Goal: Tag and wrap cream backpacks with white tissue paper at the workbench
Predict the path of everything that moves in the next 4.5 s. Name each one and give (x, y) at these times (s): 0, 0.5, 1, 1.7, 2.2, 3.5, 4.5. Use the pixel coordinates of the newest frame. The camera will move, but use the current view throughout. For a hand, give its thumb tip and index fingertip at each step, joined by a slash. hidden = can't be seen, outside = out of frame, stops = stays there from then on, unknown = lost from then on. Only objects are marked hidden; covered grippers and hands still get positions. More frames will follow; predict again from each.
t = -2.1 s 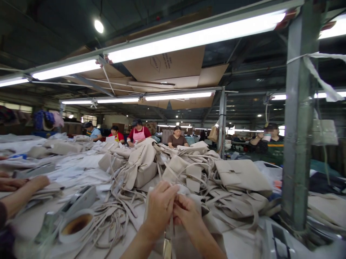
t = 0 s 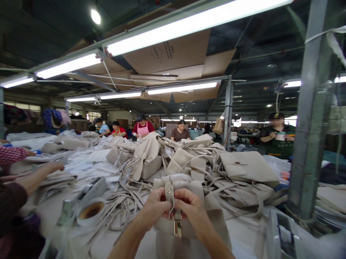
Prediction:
cream hang tag with metal emblem: (170, 193) (169, 193) (168, 194) (167, 195) (168, 193) (168, 202) (166, 200)
left hand: (173, 207)/(176, 200) (171, 210)/(176, 204) (169, 211)/(172, 204) (167, 202)/(161, 196) (161, 199)/(166, 203) (167, 193)/(169, 199) (173, 188)/(169, 197)
right hand: (173, 201)/(172, 199) (174, 201)/(177, 198) (173, 208)/(174, 204) (175, 211)/(176, 208) (175, 209)/(174, 206) (176, 227)/(175, 226) outside

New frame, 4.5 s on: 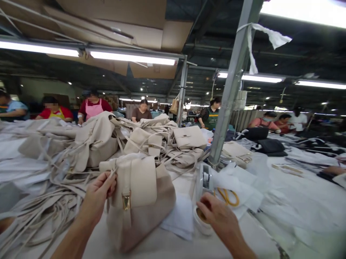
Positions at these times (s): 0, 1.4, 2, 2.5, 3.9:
cream hang tag with metal emblem: (110, 189) (112, 188) (113, 194) (87, 208) (102, 203)
white tissue paper sheet: (180, 216) hidden (191, 191) hidden (111, 204)
left hand: (118, 173)/(114, 184) (117, 173)/(116, 183) (116, 177)/(115, 185) (102, 180)/(99, 187) (93, 189)/(98, 188)

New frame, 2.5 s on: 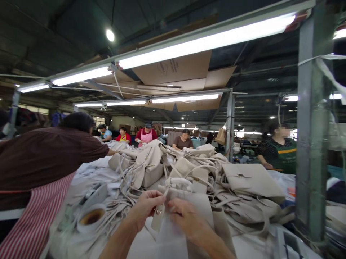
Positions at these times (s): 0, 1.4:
cream hang tag with metal emblem: (158, 217) (166, 218)
left hand: (169, 198)/(164, 203) (160, 203)/(159, 205)

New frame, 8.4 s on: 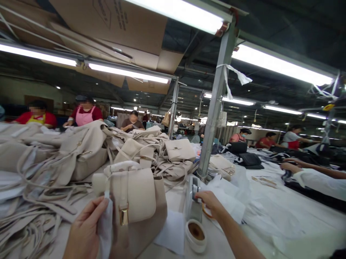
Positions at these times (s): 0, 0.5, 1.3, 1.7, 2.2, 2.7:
white tissue paper sheet: (105, 225) (109, 214) (102, 224) (103, 231) (105, 232) (109, 228)
left hand: (109, 200)/(106, 197) (110, 199)/(111, 200) (106, 207)/(106, 199) (105, 207)/(109, 207) (104, 211)/(97, 223) (108, 215)/(103, 219)

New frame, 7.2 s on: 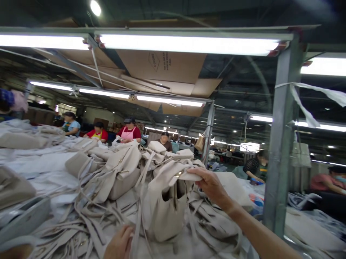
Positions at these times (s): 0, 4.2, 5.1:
cream backpack: (167, 201) (147, 231) (154, 226)
right hand: (200, 182)/(186, 173) (190, 203)/(181, 196) (173, 188)/(169, 210)

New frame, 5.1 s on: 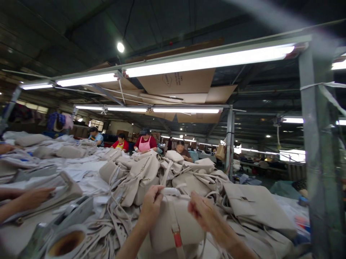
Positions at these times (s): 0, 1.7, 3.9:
cream backpack: (176, 224) (177, 211) (172, 219)
left hand: (162, 194)/(166, 189) (168, 201)/(166, 201) (176, 223)/(172, 219)
right hand: (191, 193)/(189, 212) (171, 222)/(172, 231) (171, 228)/(171, 211)

